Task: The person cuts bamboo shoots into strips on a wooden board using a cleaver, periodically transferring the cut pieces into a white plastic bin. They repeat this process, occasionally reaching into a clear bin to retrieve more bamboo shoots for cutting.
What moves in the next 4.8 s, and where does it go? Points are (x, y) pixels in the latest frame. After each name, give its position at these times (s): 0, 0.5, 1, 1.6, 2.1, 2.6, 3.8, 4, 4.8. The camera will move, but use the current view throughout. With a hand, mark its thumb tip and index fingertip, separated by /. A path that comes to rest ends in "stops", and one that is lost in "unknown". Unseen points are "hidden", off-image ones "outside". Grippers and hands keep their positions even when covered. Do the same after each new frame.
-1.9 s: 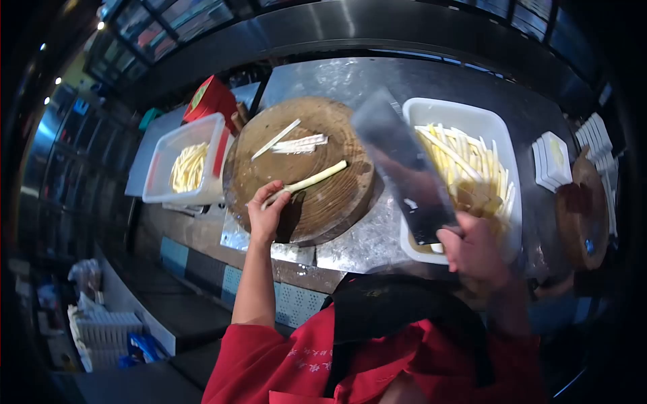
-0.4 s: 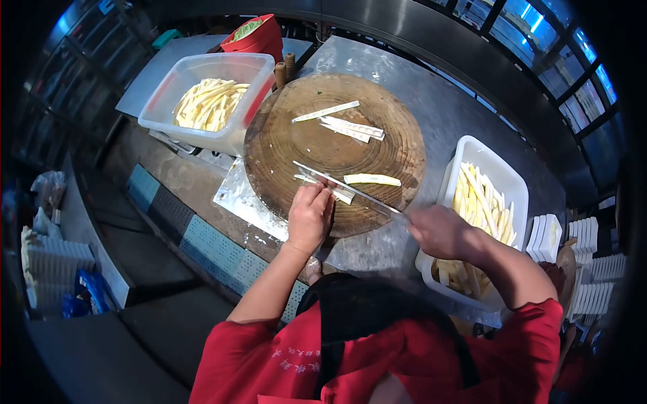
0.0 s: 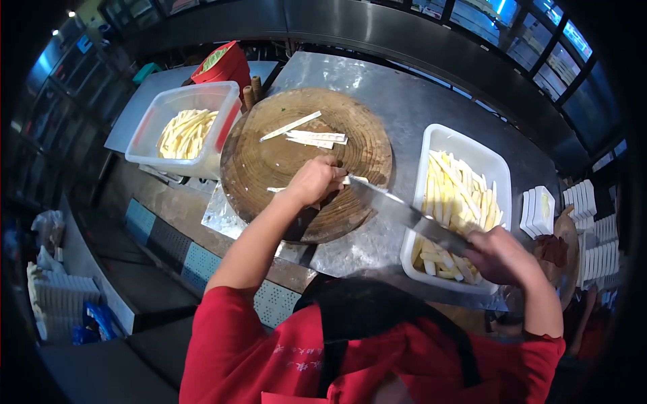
steel cleaver: (412, 216) (349, 183) (344, 209) (391, 200) (524, 251) (424, 212) (348, 215) (323, 198) (318, 189)
bamboo shoot piece: (344, 180) (298, 190) (304, 204) (320, 172) hidden hidden hidden hidden hidden
peeled bamboo shoot: hidden hidden hidden hidden hidden (341, 183) (305, 200) (304, 201) (300, 209)
left hand: (338, 183)/(344, 174) (286, 193)/(293, 179) (302, 208)/(301, 201) (320, 180)/(315, 176) (447, 173)/(456, 169) (318, 199)/(316, 190) (307, 212)/(306, 203) (307, 211)/(306, 203) (303, 219)/(303, 214)
right hand: (466, 256)/(473, 250) (391, 216)/(401, 220) (390, 246)/(401, 243) (431, 254)/(438, 254) (508, 305)/(506, 313) (443, 269)/(444, 273) (395, 261)/(404, 256) (364, 243)/(373, 236) (360, 226)/(369, 223)

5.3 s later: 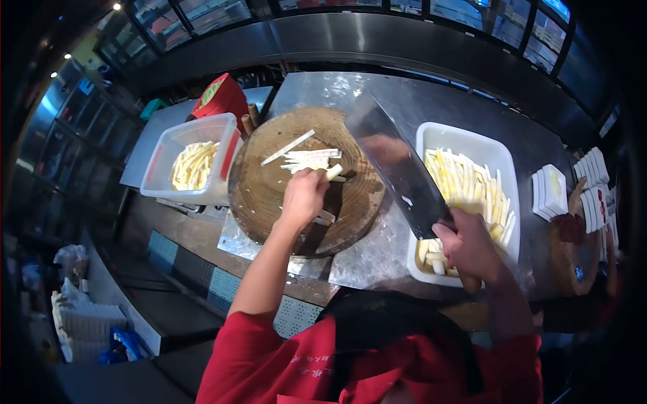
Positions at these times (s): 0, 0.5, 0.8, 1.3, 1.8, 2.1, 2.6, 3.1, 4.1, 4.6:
steel cleaver: (400, 170) (326, 221) (311, 219) (322, 228) (315, 229) (317, 220) (494, 192) (407, 208) (284, 178) (532, 265)
bamboo shoot piece: (327, 176) (303, 226) (303, 224) (302, 229) (302, 235) (302, 236) hidden hidden hidden hidden
bunch of bamboo strips: (309, 160) (309, 160) (309, 160) (309, 160) (309, 160) (309, 160) (314, 160) (321, 165) (200, 158) hidden
left hand: (325, 186)/(324, 176) (303, 235)/(299, 227) (303, 233)/(299, 223) (302, 236)/(297, 230) (302, 242)/(297, 237) (304, 240)/(300, 236) (320, 175)/(307, 133) (320, 180)/(317, 155) (201, 145)/(187, 130) (439, 217)/(454, 222)
right hand: (437, 228)/(443, 228) (378, 250)/(389, 246) (376, 246)/(380, 243) (383, 254)/(392, 251) (373, 250)/(384, 247) (368, 244)/(379, 236) (501, 251)/(500, 252) (417, 253)/(415, 258) (297, 226)/(305, 233) (505, 309)/(504, 307)

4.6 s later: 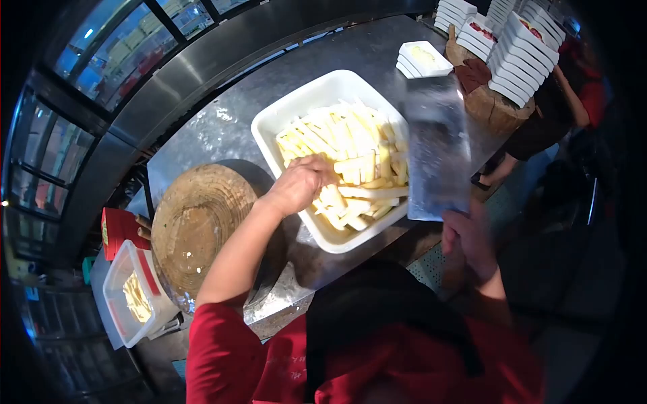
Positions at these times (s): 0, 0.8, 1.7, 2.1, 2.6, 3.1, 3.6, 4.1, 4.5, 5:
steel cleaver: (438, 151) (259, 193) (209, 270) (220, 271) (215, 268) (366, 140) (377, 139) (223, 264) (216, 271) (252, 249)
peeled bamboo shoot: hidden (201, 263) (200, 285) (205, 291) (214, 286) (198, 253) stops
peeled bamboo shoot: hidden hidden hidden hidden hidden hidden (282, 185) (220, 278) (217, 281) (223, 273)
left hand: (317, 188)/(334, 180) (210, 269)/(208, 255) (220, 283)/(211, 281) (224, 289)/(215, 288) (228, 287)/(221, 290) (276, 186)/(284, 178) (265, 184)/(272, 175) (219, 283)/(213, 279) (217, 284)/(211, 284) (223, 278)/(215, 279)
right hand: (445, 214)/(443, 212) (313, 224)/(317, 223) (250, 266)/(254, 255) (270, 267)/(273, 256) (267, 265)/(273, 254) (413, 198)/(421, 198) (426, 200)/(434, 206) (276, 262)/(284, 254) (268, 266)/(271, 258) (312, 257)/(323, 247)

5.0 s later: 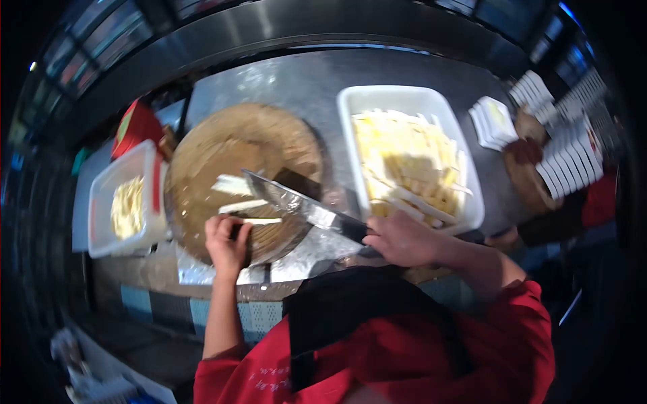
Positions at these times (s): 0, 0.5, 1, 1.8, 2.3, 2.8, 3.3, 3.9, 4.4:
steel cleaver: (307, 208) (477, 173) (426, 162) (258, 214) (277, 216) (249, 231) (402, 216) (503, 211) (344, 191)
peeled bamboo shoot: hidden (383, 144) (305, 171) (240, 222) (239, 226) (237, 224) (257, 158) hidden hidden
left hand: (246, 225)/(238, 223) (370, 153)/(379, 148) (287, 174)/(299, 161) (236, 226)/(229, 218) (239, 235)/(232, 228) (239, 234)/(233, 230) (250, 171)/(247, 171) (407, 171)/(414, 166) (239, 217)/(245, 202)
right hand: (368, 241)/(379, 236) (484, 235)/(483, 238) (451, 226)/(454, 231) (318, 240)/(327, 232) (337, 236)/(346, 228) (318, 254)/(325, 245) (440, 279)/(449, 274) (503, 270)/(501, 272) (396, 239)/(404, 239)

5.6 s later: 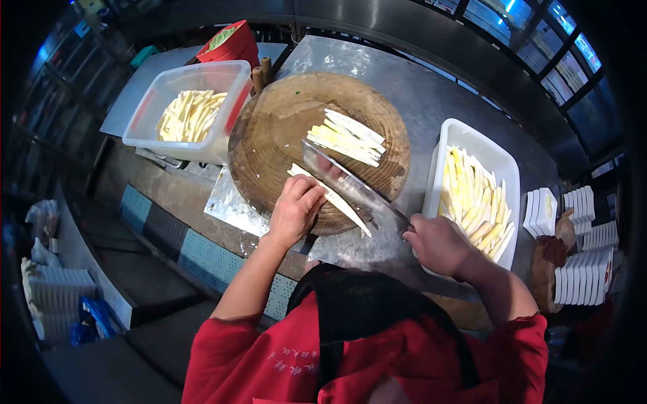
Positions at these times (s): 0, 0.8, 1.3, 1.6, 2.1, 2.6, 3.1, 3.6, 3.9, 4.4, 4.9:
steel cleaver: (354, 189) (333, 190) (480, 166) (553, 255) (545, 285) (410, 210) (381, 203) (367, 205) (339, 196) (428, 184) (367, 211)
peeled bamboo shoot: (332, 197) (326, 204) (348, 179) (375, 130) hidden hidden hidden hidden hidden hidden hidden
peeled bamboo shoot: hidden hidden hidden hidden (500, 252) (351, 177) (329, 190) (325, 189) (327, 192) (349, 167) (349, 167)
bamboo shoot piece: hidden hidden hidden hidden hidden hidden (373, 171) (373, 171) (373, 171) (372, 165) (303, 168)
left hand: (324, 199)/(321, 191) (323, 209)/(319, 202) (348, 189)/(340, 180) (385, 137)/(387, 132) (481, 247)/(488, 243) (333, 192)/(329, 177) (318, 191)/(324, 180) (326, 202)/(327, 194) (327, 201)/(327, 193) (376, 180)/(375, 166) (293, 172)/(299, 156)
right hand: (406, 236)/(416, 234) (383, 243)/(392, 239) (488, 238)/(488, 240) (529, 303)/(526, 307) (518, 330)/(517, 326) (432, 267)/(437, 271) (417, 250)/(423, 248) (423, 248)/(430, 242) (404, 243)/(405, 238) (455, 254)/(461, 255) (407, 247)/(418, 246)

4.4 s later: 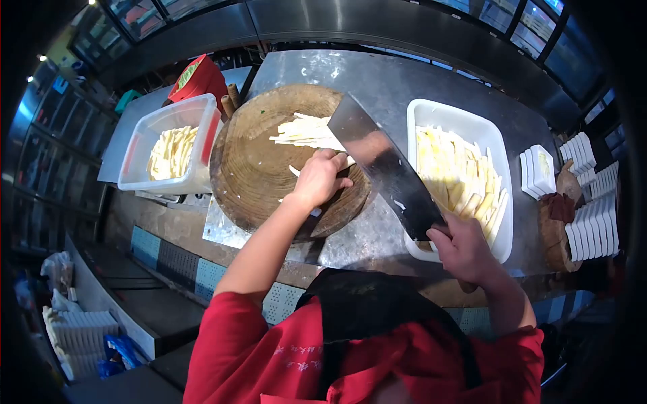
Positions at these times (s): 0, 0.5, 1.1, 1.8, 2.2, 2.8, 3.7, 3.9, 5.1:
steel cleaver: (388, 170) (337, 210) (327, 201) (313, 202) (313, 210) (393, 199) (219, 157) (261, 162) (503, 199)
bamboo shoot piece: (339, 165) (269, 181) (300, 200) (295, 211) (295, 216) hidden hidden hidden hidden
bunch of bamboo strips: (306, 131) (306, 131) (306, 131) (306, 131) (306, 131) (326, 139) (190, 97) (185, 141) hidden
left hand: (346, 177)/(343, 165) (263, 187)/(263, 171) (294, 206)/(293, 196) (293, 216)/(291, 208) (295, 221)/(291, 216) (331, 158)/(334, 113) (195, 115)/(175, 97) (176, 108)/(162, 103) (412, 168)/(418, 152)
right hand: (432, 235)/(441, 234) (384, 237)/(396, 234) (385, 236)/(393, 231) (370, 235)/(382, 231) (365, 245)/(380, 242) (401, 244)/(400, 248) (237, 205)/(241, 206) (278, 215)/(283, 216) (501, 258)/(499, 252)

